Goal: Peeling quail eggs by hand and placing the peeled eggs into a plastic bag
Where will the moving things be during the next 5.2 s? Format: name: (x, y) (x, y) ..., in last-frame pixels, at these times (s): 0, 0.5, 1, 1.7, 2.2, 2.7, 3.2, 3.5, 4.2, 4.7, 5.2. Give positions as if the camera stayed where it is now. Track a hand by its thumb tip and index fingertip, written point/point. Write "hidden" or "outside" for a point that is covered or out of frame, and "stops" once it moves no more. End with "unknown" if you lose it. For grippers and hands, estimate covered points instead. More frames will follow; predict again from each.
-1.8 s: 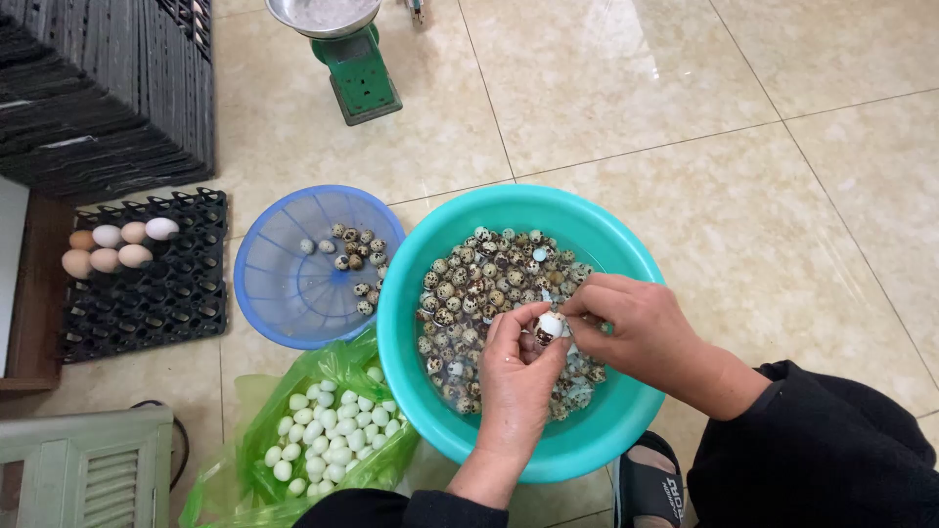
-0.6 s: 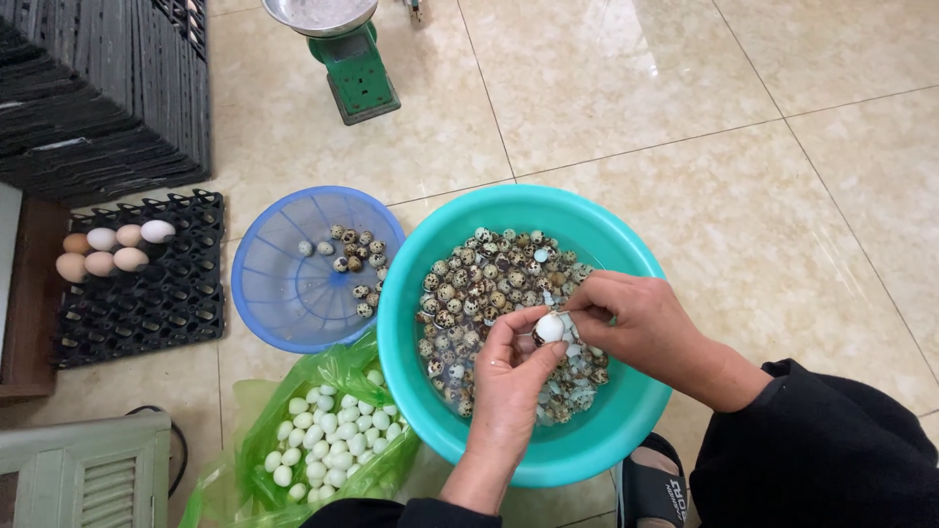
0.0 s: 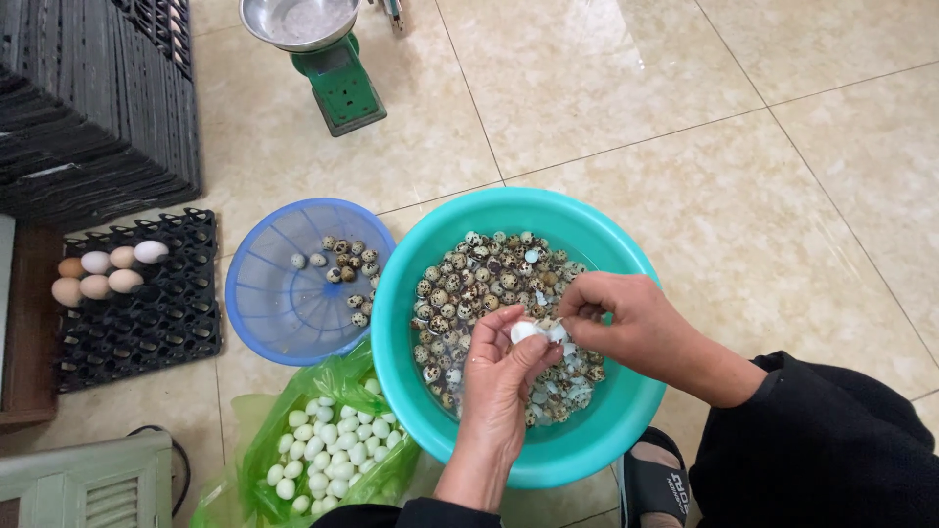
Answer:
quail egg: (525, 334) (524, 336) (505, 331) (332, 389) hidden hidden hidden hidden hidden hidden hidden
quail egg: hidden hidden hidden hidden hidden (473, 325) (545, 331) (573, 328) (559, 313) (570, 312) (575, 320)
left hand: (540, 342)/(520, 310) (530, 341)/(524, 308) (485, 329)/(493, 308) (342, 383)/(326, 377) (342, 423)/(329, 413) (464, 358)/(437, 318) (552, 351)/(549, 319) (576, 347)/(582, 312) (571, 338)/(554, 300) (581, 337)/(576, 303) (586, 347)/(572, 309)
right hand: (573, 328)/(570, 325) (593, 304)/(588, 305) (596, 317)/(594, 316) (568, 381)/(572, 382) (492, 335)/(493, 328) (477, 332)/(481, 324) (566, 323)/(566, 324) (594, 320)/(591, 321) (597, 304)/(593, 308) (595, 311)/(589, 312) (606, 320)/(599, 321)

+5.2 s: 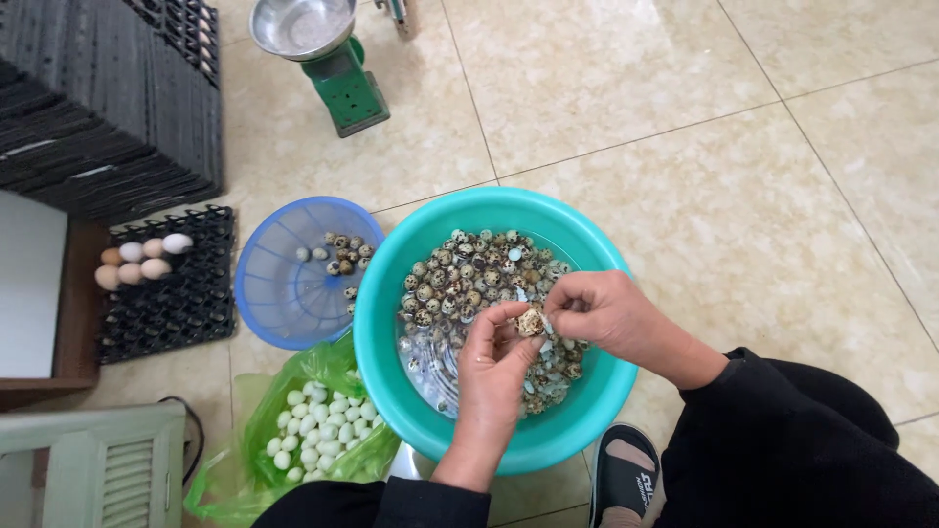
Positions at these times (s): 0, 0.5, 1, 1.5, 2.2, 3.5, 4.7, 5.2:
quail egg: (530, 323) (537, 328) (534, 329) (533, 328) (534, 326) (551, 344) (539, 350) (544, 355)
left hand: (539, 349)/(528, 311) (538, 348)/(531, 318) (542, 353)/(528, 321) (528, 344)/(517, 306) (532, 343)/(530, 308) (534, 355)/(535, 329) (534, 348)/(533, 337) (539, 348)/(535, 348)
right hand: (559, 323)/(553, 325) (569, 326)/(560, 319) (560, 329)/(553, 321) (565, 331)/(557, 327) (569, 326)/(549, 308) (565, 328)/(576, 329) (556, 342)/(551, 335) (558, 340)/(560, 339)

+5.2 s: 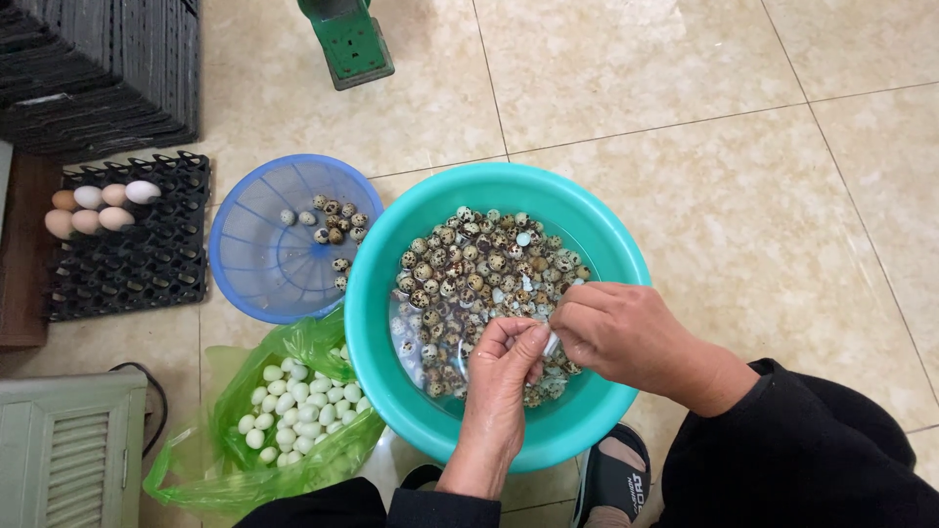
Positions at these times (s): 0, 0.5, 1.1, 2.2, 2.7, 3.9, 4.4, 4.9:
quail egg: (547, 342) (550, 340) (544, 331) (541, 325) (530, 327) (531, 329) stops
left hand: (541, 334)/(537, 334) (539, 339)/(545, 324) (527, 336)/(531, 310) (526, 333)/(524, 302) (529, 333)/(522, 307) (528, 335)/(523, 313) (517, 331)/(515, 303) (517, 328)/(521, 312)
right hand: (564, 328)/(567, 327) (572, 327)/(571, 323) (579, 320)/(559, 311) (575, 328)/(567, 320) (576, 325)/(567, 311) (561, 341)/(548, 317) (569, 320)/(569, 315) (577, 314)/(576, 313)

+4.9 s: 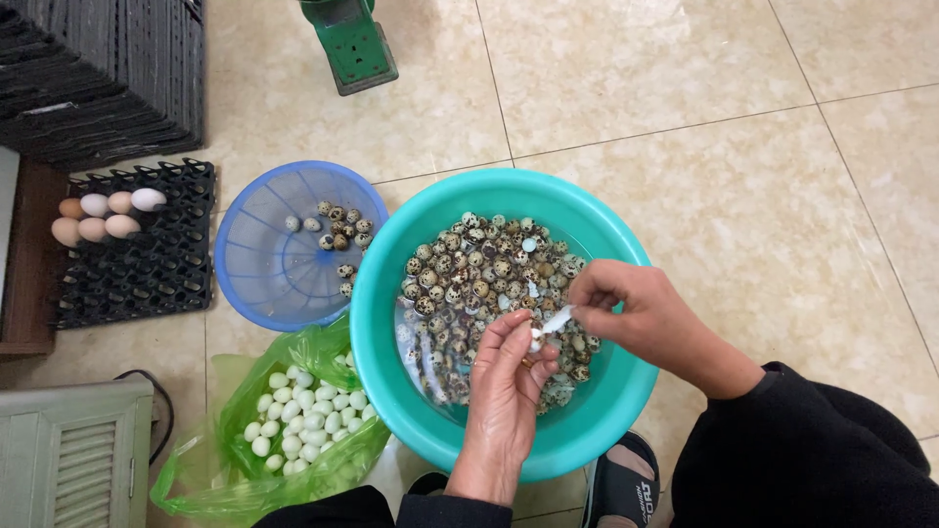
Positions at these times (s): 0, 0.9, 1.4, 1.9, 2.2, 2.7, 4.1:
right hand: (583, 316)/(582, 315) (558, 340)/(558, 332) (580, 321)/(576, 316) (592, 307)/(590, 301) (597, 299)/(590, 287) (562, 338)/(565, 330) (593, 294)/(593, 294)

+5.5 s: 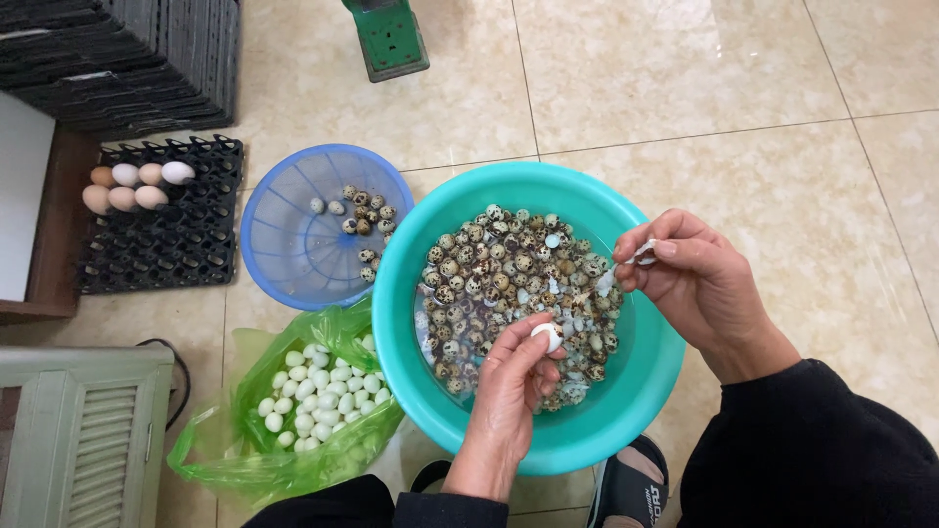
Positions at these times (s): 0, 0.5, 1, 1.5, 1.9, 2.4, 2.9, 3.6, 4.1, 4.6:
quail egg: (546, 336) (503, 328) (290, 376) hidden hidden hidden hidden hidden hidden hidden
quail egg: hidden hidden hidden hidden (545, 332) (551, 319) stops
left hand: (543, 335)/(549, 314) (505, 337)/(497, 310) (306, 366)/(285, 370) (358, 330)/(320, 305) (539, 328)/(527, 318) (549, 329)/(544, 303) (558, 326)/(546, 304) (559, 328)/(553, 295) (555, 324)/(543, 297) (571, 329)/(552, 303)
right hand: (663, 242)/(661, 247) (590, 296)/(579, 290) (578, 329)/(580, 330) (579, 349)/(581, 355) (557, 354)/(549, 322) (576, 325)/(567, 316) (567, 323)/(585, 323) (601, 308)/(590, 301) (581, 318)/(576, 314) (583, 318)/(578, 315)

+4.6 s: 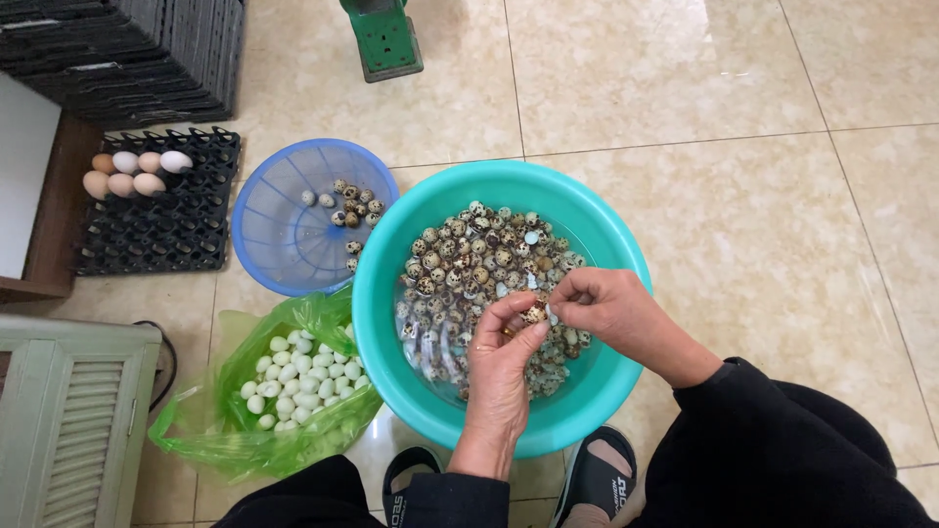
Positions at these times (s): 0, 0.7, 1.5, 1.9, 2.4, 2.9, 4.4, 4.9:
quail egg: (537, 312) (535, 314) (537, 315) (542, 328) (539, 332) (546, 337) (546, 327) (545, 328)
left hand: (548, 323)/(532, 298) (538, 325)/(525, 300) (534, 319)/(530, 302) (527, 316)/(539, 310) (526, 313)/(537, 324) (534, 319)/(542, 328) (541, 326)/(539, 313) (539, 323)/(540, 313)

